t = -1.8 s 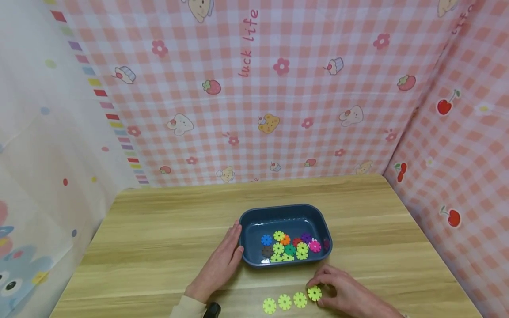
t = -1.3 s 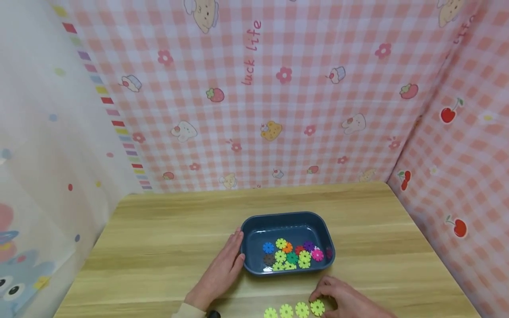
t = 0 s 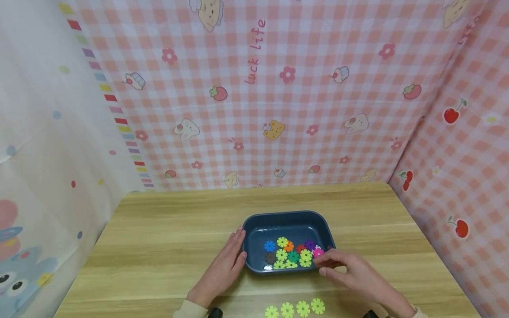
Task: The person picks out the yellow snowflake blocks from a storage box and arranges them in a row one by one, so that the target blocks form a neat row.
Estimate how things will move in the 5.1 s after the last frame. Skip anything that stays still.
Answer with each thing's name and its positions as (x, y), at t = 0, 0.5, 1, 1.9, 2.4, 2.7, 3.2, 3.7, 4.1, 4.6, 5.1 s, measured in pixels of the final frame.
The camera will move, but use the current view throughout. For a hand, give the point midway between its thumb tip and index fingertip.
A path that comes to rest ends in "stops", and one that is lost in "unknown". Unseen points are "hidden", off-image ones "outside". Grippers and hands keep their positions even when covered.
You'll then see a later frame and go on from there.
yellow snowflake block: (282, 242) (282, 242) (282, 242) (282, 242) (283, 242) (282, 242) (283, 245) (284, 244) (285, 238) (289, 236) (294, 239)
right hand: (312, 261) (302, 244) (293, 235) (279, 233) (277, 238) (278, 239) (279, 242) (278, 240) (279, 235) (283, 234) (288, 238)

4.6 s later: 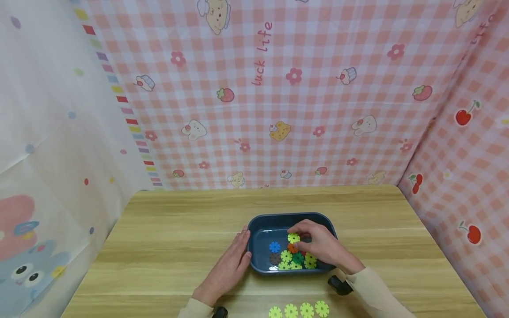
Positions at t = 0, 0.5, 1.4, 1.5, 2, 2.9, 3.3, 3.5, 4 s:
yellow snowflake block: (293, 238) (299, 241) (316, 254) (319, 257) (326, 266) (335, 287) (337, 298) (336, 301) (338, 306)
right hand: (288, 235) (292, 239) (309, 249) (312, 252) (318, 262) (325, 282) (326, 292) (327, 294) (328, 298)

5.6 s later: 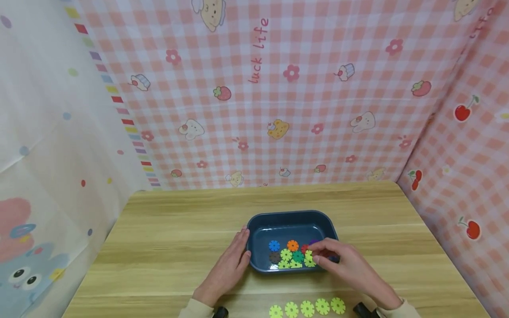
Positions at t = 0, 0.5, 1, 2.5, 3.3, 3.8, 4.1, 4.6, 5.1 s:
yellow snowflake block: (286, 254) (286, 254) (286, 254) (285, 254) (284, 248) (283, 248) (284, 245) (288, 242) (295, 243)
right hand: (306, 250) (293, 245) (283, 248) (280, 252) (279, 246) (279, 246) (279, 243) (283, 241) (290, 241)

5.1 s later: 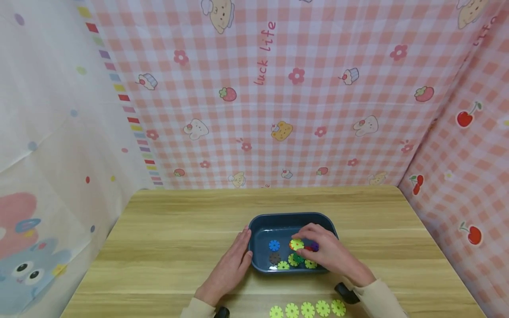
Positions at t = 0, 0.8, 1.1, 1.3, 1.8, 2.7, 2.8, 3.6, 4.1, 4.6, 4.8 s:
yellow snowflake block: (297, 244) (316, 252) (323, 255) (330, 259) (342, 272) (352, 296) (352, 297) (352, 303) stops
right hand: (291, 242) (309, 248) (315, 251) (321, 255) (335, 267) (343, 290) (343, 291) (344, 297) (342, 286) (315, 255) (305, 251)

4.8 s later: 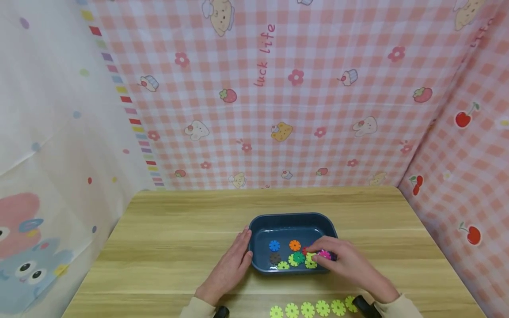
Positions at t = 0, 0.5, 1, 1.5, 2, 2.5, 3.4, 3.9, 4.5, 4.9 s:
right hand: (305, 251) (290, 250) (280, 251) (274, 255) (277, 254) (280, 245) (280, 252) stops

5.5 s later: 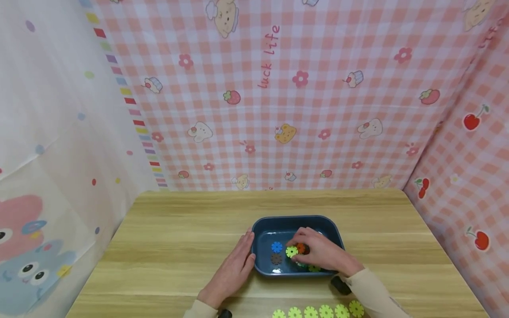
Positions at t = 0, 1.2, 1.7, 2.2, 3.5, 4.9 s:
yellow snowflake block: (292, 252) (315, 255) (329, 260) (342, 268) (366, 290) (372, 305)
right hand: (286, 249) (309, 251) (321, 256) (335, 263) (357, 286) (361, 299)

